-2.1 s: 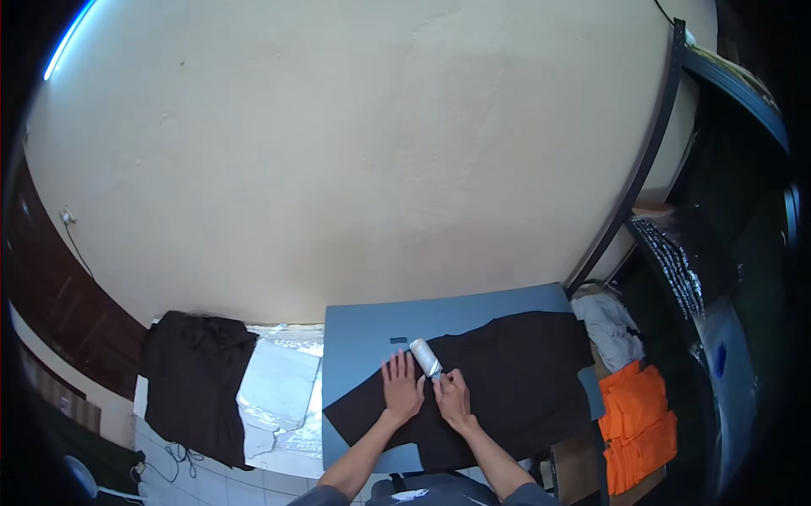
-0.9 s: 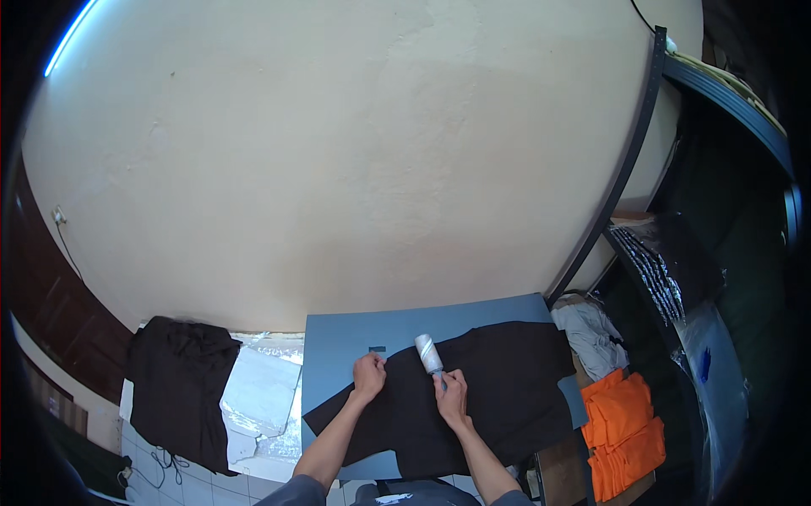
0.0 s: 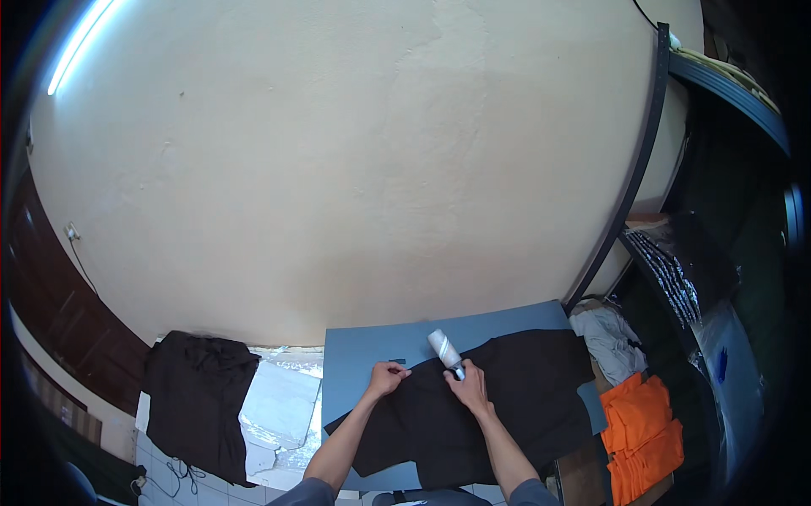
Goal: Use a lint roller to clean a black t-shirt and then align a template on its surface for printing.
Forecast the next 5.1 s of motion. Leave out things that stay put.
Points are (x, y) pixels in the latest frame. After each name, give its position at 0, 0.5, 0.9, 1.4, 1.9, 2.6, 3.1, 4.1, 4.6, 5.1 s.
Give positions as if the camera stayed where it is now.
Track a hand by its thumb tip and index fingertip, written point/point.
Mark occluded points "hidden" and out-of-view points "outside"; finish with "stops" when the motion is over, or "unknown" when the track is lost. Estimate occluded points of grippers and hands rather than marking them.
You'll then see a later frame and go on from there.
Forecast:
white lint roller: (446, 350) (431, 335) (433, 335) (450, 325) (447, 325) (429, 334) (437, 365) (490, 368) (530, 404) (448, 387)
black t-shirt: (484, 406) (479, 406) (479, 406) (479, 406) (484, 407) (472, 409) (481, 407) (481, 407) (480, 407) (427, 412)
left hand: (410, 372)/(405, 372) (411, 373)/(408, 371) (413, 376)/(412, 376) (406, 369)/(403, 375) (390, 413)/(374, 415) (330, 415)/(324, 417) (435, 398)/(416, 371) (437, 405)/(407, 368) (445, 401)/(434, 367) (380, 442)/(349, 422)
right hand: (453, 369)/(461, 368) (435, 363)/(438, 362) (442, 365)/(446, 361) (454, 363)/(464, 354) (449, 365)/(464, 355) (432, 366)/(447, 358) (441, 387)/(451, 384) (489, 394)/(492, 397) (525, 431)/(537, 425) (462, 407)/(467, 389)

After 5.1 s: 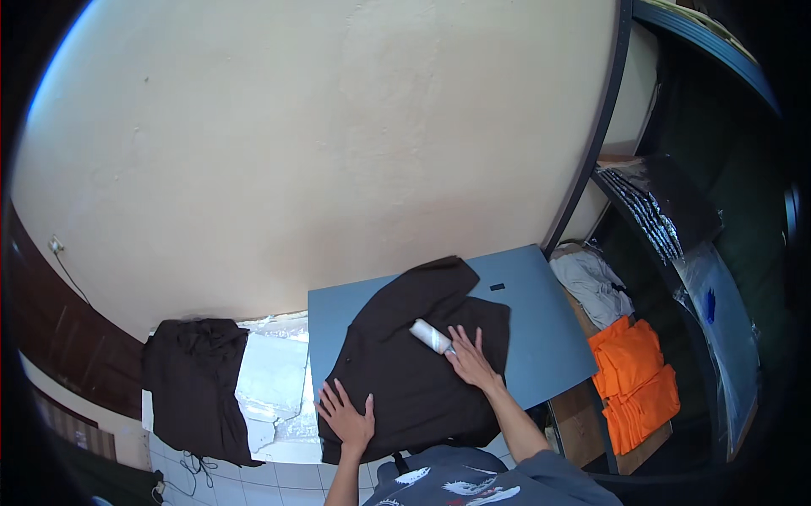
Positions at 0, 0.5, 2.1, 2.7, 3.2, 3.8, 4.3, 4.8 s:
white lint roller: (432, 338) (479, 350) (363, 396) (379, 373) (433, 352) (552, 330) (556, 341) (562, 335)
black t-shirt: (412, 363) (406, 369) (385, 377) (386, 382) (392, 377) (419, 375) (422, 380) (416, 387)
left hand: (371, 400)/(337, 383) (373, 428)/(330, 423) (401, 406)/(390, 391) (415, 404)/(406, 379) (413, 402)/(395, 370) (415, 396)/(386, 365) (401, 407)/(376, 392) (388, 393)/(347, 366)
right hand: (448, 356)/(451, 338) (465, 386)/(487, 369) (393, 415)/(382, 404) (411, 374)/(394, 363) (461, 358)/(457, 348) (542, 359)/(550, 357) (530, 365)/(543, 369) (535, 361)/(546, 361)

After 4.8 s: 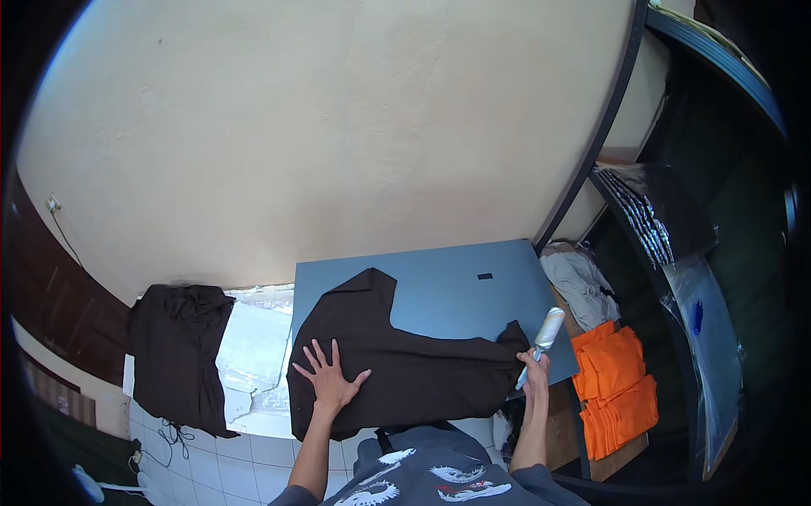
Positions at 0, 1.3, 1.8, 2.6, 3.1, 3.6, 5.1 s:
white lint roller: (547, 333) (536, 277) (533, 274) (554, 255) (501, 323) (512, 325) (505, 361)
black t-shirt: (397, 368) (403, 355) (414, 352) (417, 347) (417, 345) (414, 352) (415, 337)
left hand: (369, 373)/(331, 343) (381, 324)/(355, 297) (384, 321)/(371, 300) (367, 278)/(362, 267) (373, 352)/(341, 329) unknown
right hand: (518, 356)/(529, 357) (522, 289)/(528, 284) (517, 289)/(533, 298) (530, 274)/(535, 278) (518, 342)/(516, 318) (525, 344)/(523, 316) (505, 386)/(508, 389)

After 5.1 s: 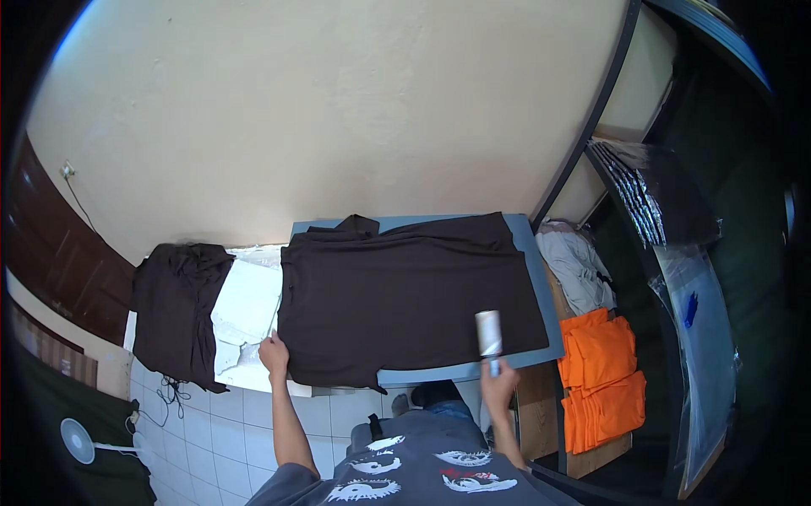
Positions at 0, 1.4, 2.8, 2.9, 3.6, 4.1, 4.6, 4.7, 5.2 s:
white lint roller: (489, 335) (312, 342) (388, 324) (397, 324) (553, 317) (471, 355) (533, 341) (482, 345) (558, 346)
left hand: (279, 328)/(275, 341) (286, 317)/(283, 321) (333, 332)/(308, 309) (335, 332)/(309, 308) (349, 336)/(319, 305) (383, 361)/(352, 323) (393, 360)/(362, 322) (397, 359)/(367, 323) (317, 339)/(284, 322)
right hand: (486, 361)/(490, 365) (340, 348)/(338, 337) (390, 354)/(397, 350) (400, 353)/(407, 350) (542, 340)/(545, 343) (477, 379)/(481, 381) (527, 366)/(530, 367) (487, 374)/(491, 373) (550, 365)/(552, 368)

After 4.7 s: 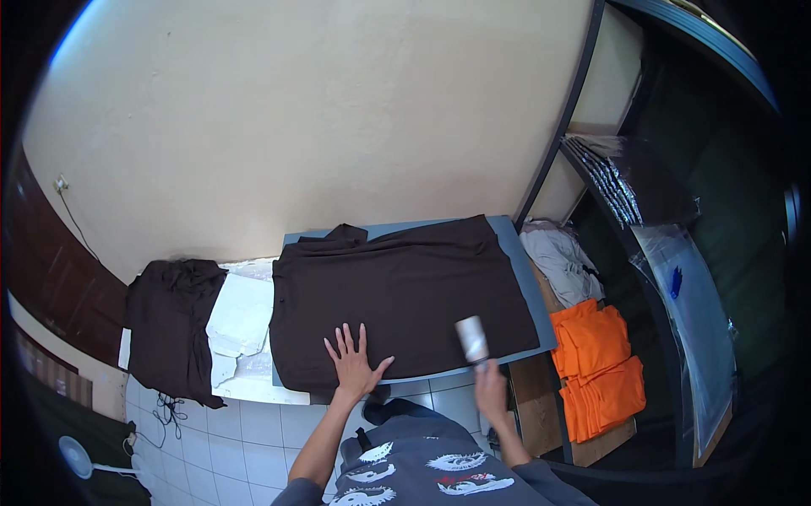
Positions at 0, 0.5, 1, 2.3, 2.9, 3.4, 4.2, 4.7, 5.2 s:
white lint roller: (473, 342) (548, 337) (500, 315) (495, 319) (524, 290) (494, 305) (403, 291) (397, 296) (393, 284)
left hand: (390, 361)/(359, 328) (310, 347)/(277, 331) (333, 348)/(300, 326) (333, 352)/(300, 334) (376, 363)/(352, 335) (364, 344)/(341, 315) (367, 275)/(372, 258) (357, 256)/(356, 251) (381, 292)/(374, 267)
right hand: (480, 369)/(484, 368) (542, 356)/(544, 359) (504, 338)/(518, 322) (495, 347)/(498, 349) (522, 314)/(526, 316) (498, 329)/(509, 319) (414, 316)/(418, 314) (406, 318)/(410, 316) (402, 308)/(406, 306)

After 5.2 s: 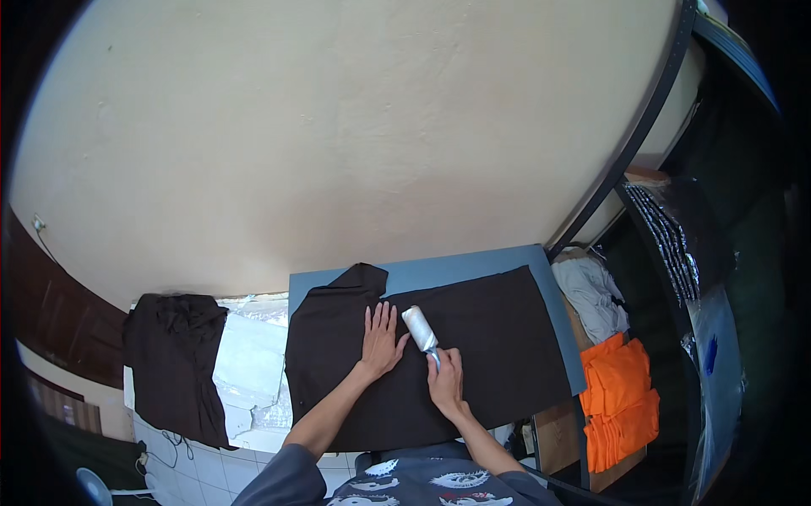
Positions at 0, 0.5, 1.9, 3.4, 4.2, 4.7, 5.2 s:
white lint roller: (421, 330) (482, 295) (514, 288) (308, 350) (416, 315) (547, 274) (471, 338)
left hand: (406, 336)/(397, 309) (410, 337)/(389, 303) (409, 340)/(387, 306) (306, 304)/(299, 306) (402, 324)/(392, 298) (412, 324)/(395, 296) (337, 363)/(308, 342)
right hand: (431, 358)/(435, 353) (488, 317)/(491, 320) (522, 318)/(525, 318) (333, 358)/(334, 352) (429, 340)/(434, 339) (550, 294)/(552, 298) (483, 364)/(487, 365)

